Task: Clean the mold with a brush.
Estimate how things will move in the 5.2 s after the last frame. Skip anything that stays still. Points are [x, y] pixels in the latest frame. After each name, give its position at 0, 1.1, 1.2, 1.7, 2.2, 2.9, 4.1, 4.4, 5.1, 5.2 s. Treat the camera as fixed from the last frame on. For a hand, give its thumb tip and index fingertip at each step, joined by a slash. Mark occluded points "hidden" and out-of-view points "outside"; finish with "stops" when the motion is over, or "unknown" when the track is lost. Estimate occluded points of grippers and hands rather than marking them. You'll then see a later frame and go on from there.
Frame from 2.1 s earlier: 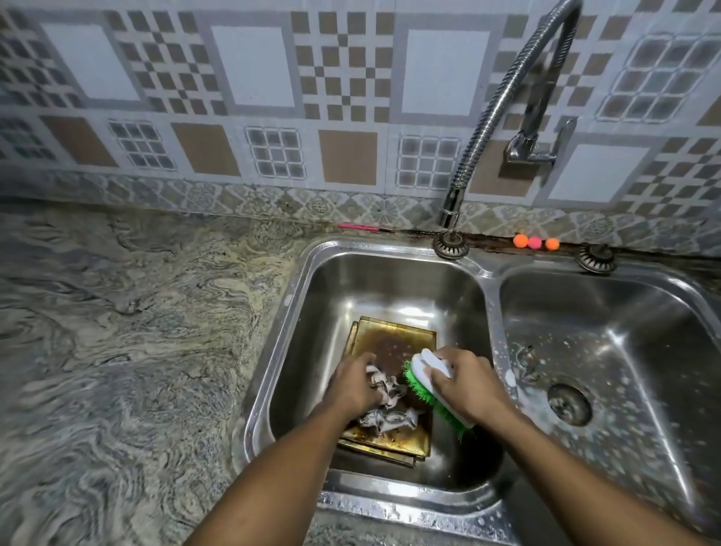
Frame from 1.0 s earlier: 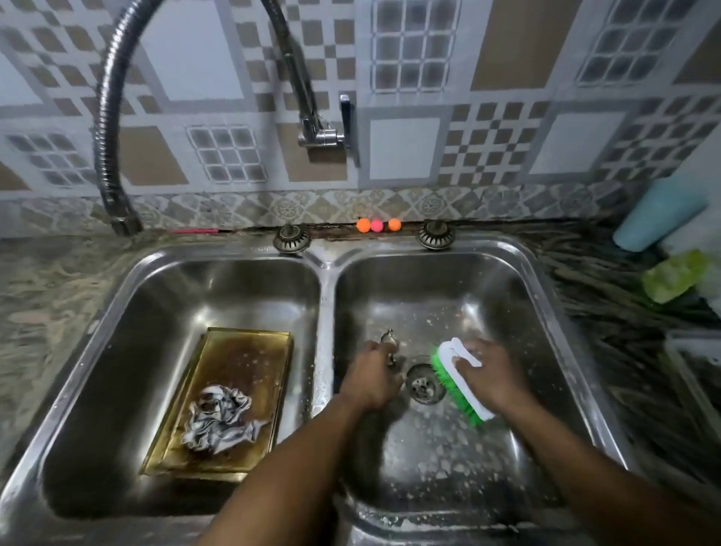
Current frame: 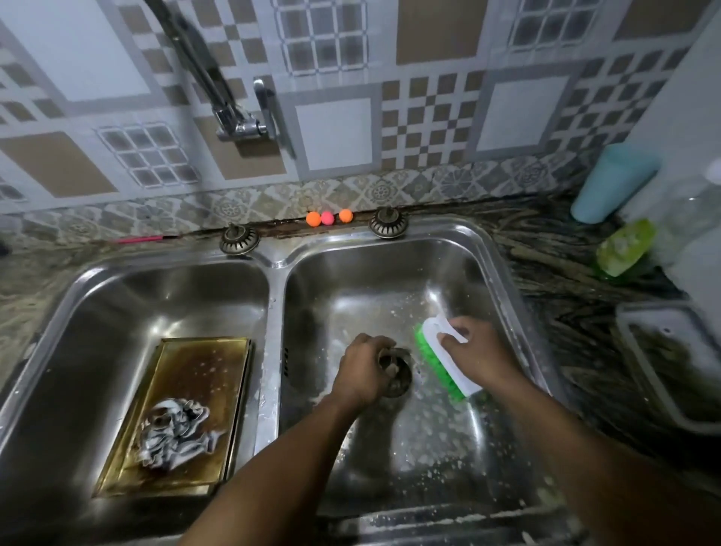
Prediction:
white scrub brush with green bristles: [445, 358] [682, 364] [680, 364] [589, 334] [452, 313] [339, 338] [231, 368] [216, 365] [221, 358] [211, 374]
ridged metal cutter mold: [391, 362] [600, 364] [597, 363] [520, 310] [389, 304] [304, 309] [231, 311] [230, 305] [211, 363] [191, 371]
left hand: [390, 369]/[395, 345] [612, 369]/[617, 338] [609, 368]/[614, 337] [547, 338]/[548, 311] [401, 311]/[396, 276] [306, 319]/[311, 278] [238, 325]/[242, 296] [236, 322]/[238, 296] [203, 369]/[203, 343] [189, 377]/[187, 353]
right hand: [441, 335]/[443, 322] [690, 336]/[698, 319] [688, 335]/[696, 318] [587, 307]/[587, 294] [454, 277]/[453, 274] [342, 294]/[336, 289] [236, 334]/[244, 307] [211, 352]/[236, 318] [218, 315]/[221, 311] [201, 334]/[214, 329]

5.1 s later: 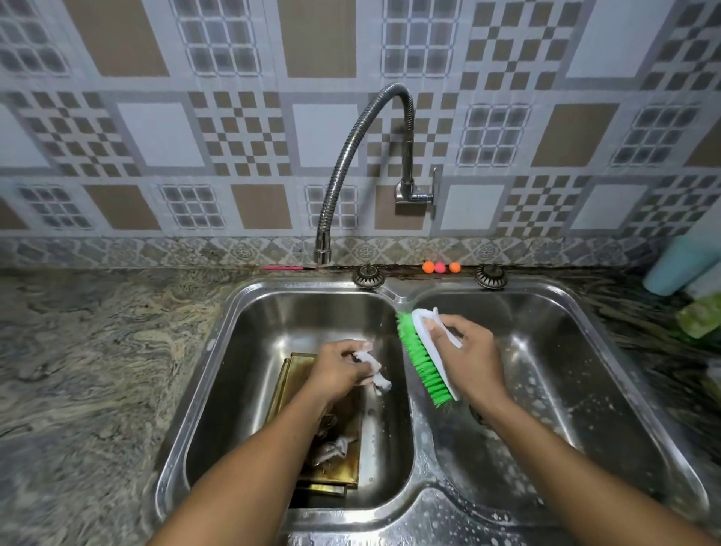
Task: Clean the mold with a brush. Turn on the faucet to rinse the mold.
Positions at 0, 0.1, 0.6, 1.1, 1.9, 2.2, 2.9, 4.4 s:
white scrub brush with green bristles: [427, 356] [408, 370] [339, 411] [356, 410] [491, 360] [615, 378] [682, 400] hidden
ridged metal cutter mold: [372, 370] [352, 375] [300, 409] hidden hidden [347, 414] stops
left hand: [372, 373]/[369, 352] [357, 379]/[352, 360] [303, 415]/[301, 400] [315, 392]/[310, 380] [442, 358]/[439, 356] [557, 384]/[559, 382] [620, 388]/[616, 386] [413, 174]/[408, 171]
right hand: [430, 323]/[427, 321] [407, 337]/[406, 336] [329, 379]/[341, 372] [346, 377]/[359, 380] [495, 340]/[489, 339] [617, 357]/[613, 363] [684, 380]/[689, 380] [443, 172]/[449, 161]

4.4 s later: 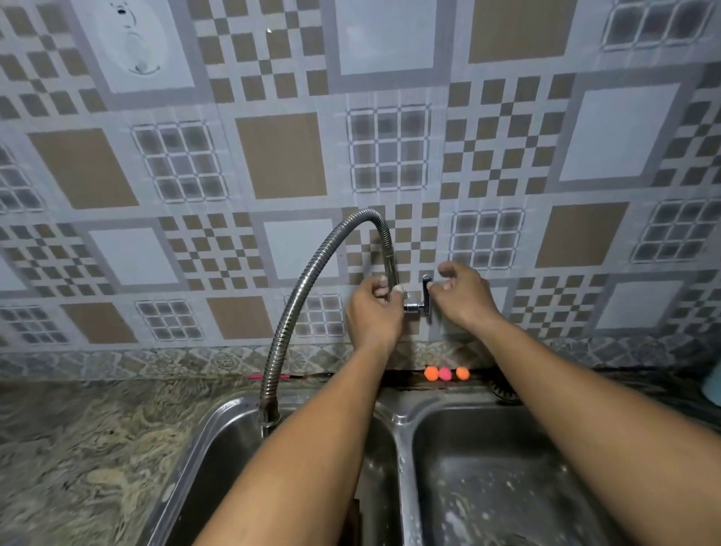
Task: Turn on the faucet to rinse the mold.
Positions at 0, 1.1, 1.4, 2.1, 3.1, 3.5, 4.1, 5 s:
chrome faucet lever handle: [427, 295] [426, 311] stops
rounded metal cutter mold: hidden hidden hidden hidden outside outside [297, 527] [271, 516]
left hand: [397, 287]/[391, 283] [392, 333]/[391, 331] [337, 460]/[334, 458] outside outside outside/[299, 535] [296, 511]/[297, 492] [285, 507]/[294, 503]
right hand: [432, 282]/[439, 267] [431, 340]/[425, 343] [363, 448]/[360, 456] [288, 503]/[283, 522] outside outside [305, 531]/[303, 515] [263, 473]/[261, 484]

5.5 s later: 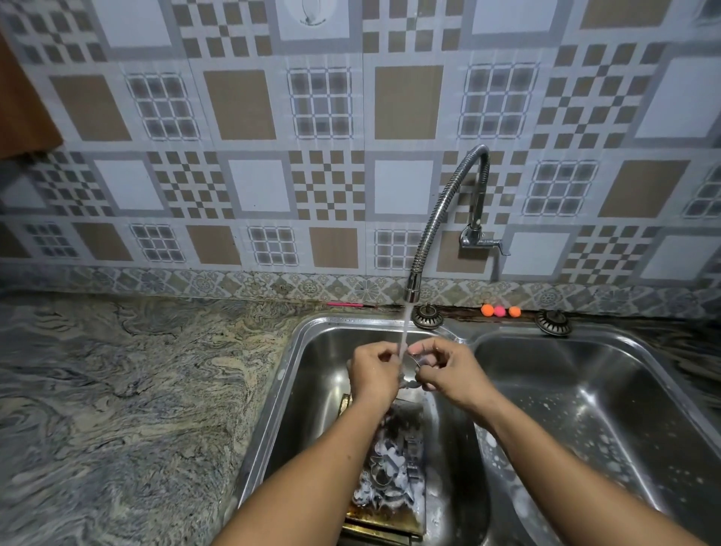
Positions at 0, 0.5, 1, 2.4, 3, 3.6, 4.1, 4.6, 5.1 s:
rounded metal cutter mold: [410, 368] [417, 366] [407, 373] [573, 523] [560, 540] stops
shaped metal cutter mold: hidden hidden hidden hidden hidden hidden [389, 448] [389, 398] [403, 393]
left hand: [396, 358]/[406, 349] [404, 366]/[405, 357] [384, 367]/[392, 356] [551, 495]/[560, 500] [550, 488]/[558, 496] [382, 453]/[393, 454] [379, 459]/[388, 451] [385, 404]/[387, 392] [392, 388]/[391, 377]
right hand: [422, 377]/[411, 358] [423, 365]/[427, 358] [414, 385]/[414, 359] [599, 517]/[590, 509] [582, 499]/[588, 503] [412, 463]/[407, 450] [396, 438]/[395, 434] [389, 397]/[390, 385] [412, 402]/[410, 395]

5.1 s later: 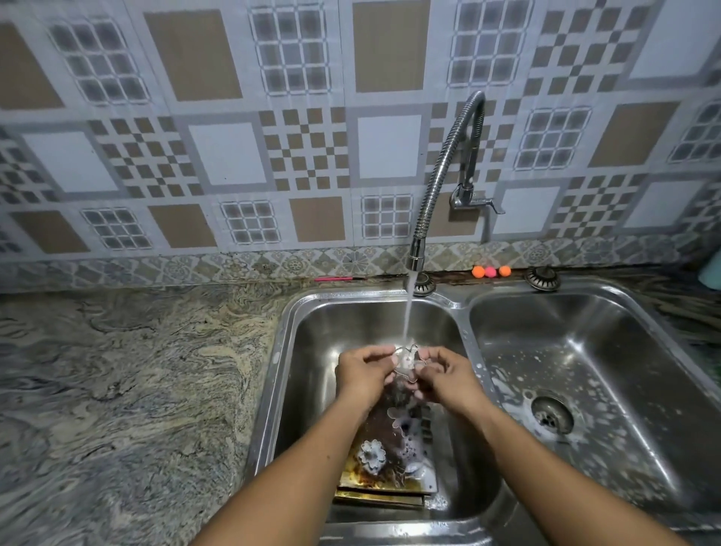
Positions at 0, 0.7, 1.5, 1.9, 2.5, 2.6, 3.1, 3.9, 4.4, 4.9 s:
shaped metal cutter mold: [406, 362] [552, 408] [561, 476] stops
flower-shaped metal cutter mold: [371, 456] [371, 456] [371, 456] [371, 456] [394, 405] [403, 393] [391, 389] [462, 351] [582, 448] [573, 476]
left hand: [396, 360]/[394, 349] [543, 401]/[548, 412] [527, 404]/[539, 403] [379, 429]/[391, 432] [389, 419]/[392, 408] [395, 406]/[398, 393] [385, 372]/[387, 378] [452, 346]/[456, 341] [560, 438]/[572, 450] [561, 449]/[569, 454]
right hand: [418, 372]/[416, 365] [573, 415]/[574, 413] [542, 391]/[549, 399] [403, 421]/[402, 427] [409, 407]/[406, 403] [417, 398]/[413, 393] [402, 380]/[397, 380] [470, 360]/[476, 351] [595, 456]/[588, 444] [588, 451]/[590, 452]

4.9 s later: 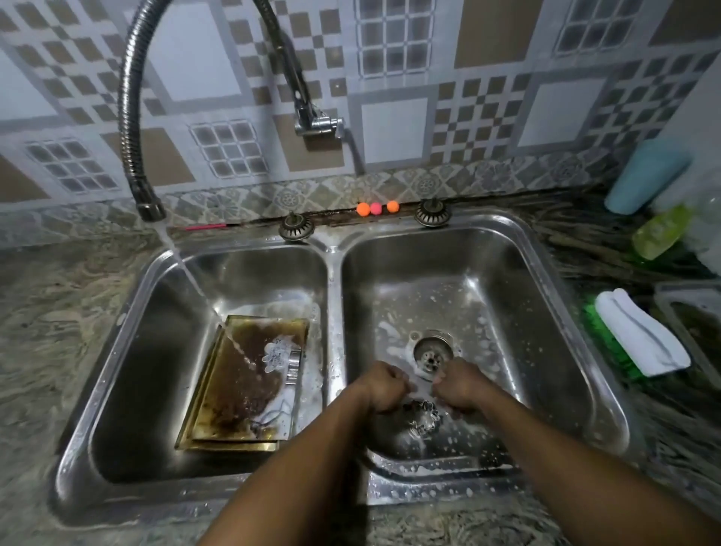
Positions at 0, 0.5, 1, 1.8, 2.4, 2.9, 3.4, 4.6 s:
small fluted metal cutter mold: [268, 421] [268, 421] [247, 406] [225, 331] [219, 325] [269, 313] [415, 399] [406, 423]
left hand: [406, 392]/[413, 396] [243, 379]/[252, 380] [235, 389]/[242, 388] [225, 318]/[229, 310] [228, 319]/[223, 310] [266, 308]/[263, 308] [407, 388]/[403, 400] [241, 384]/[250, 380]
right hand: [436, 392]/[437, 393] [273, 366]/[276, 375] [265, 389]/[264, 377] [221, 347]/[223, 335] [232, 343]/[233, 329] [292, 312]/[291, 309] [432, 404]/[431, 403] [269, 376]/[269, 364]

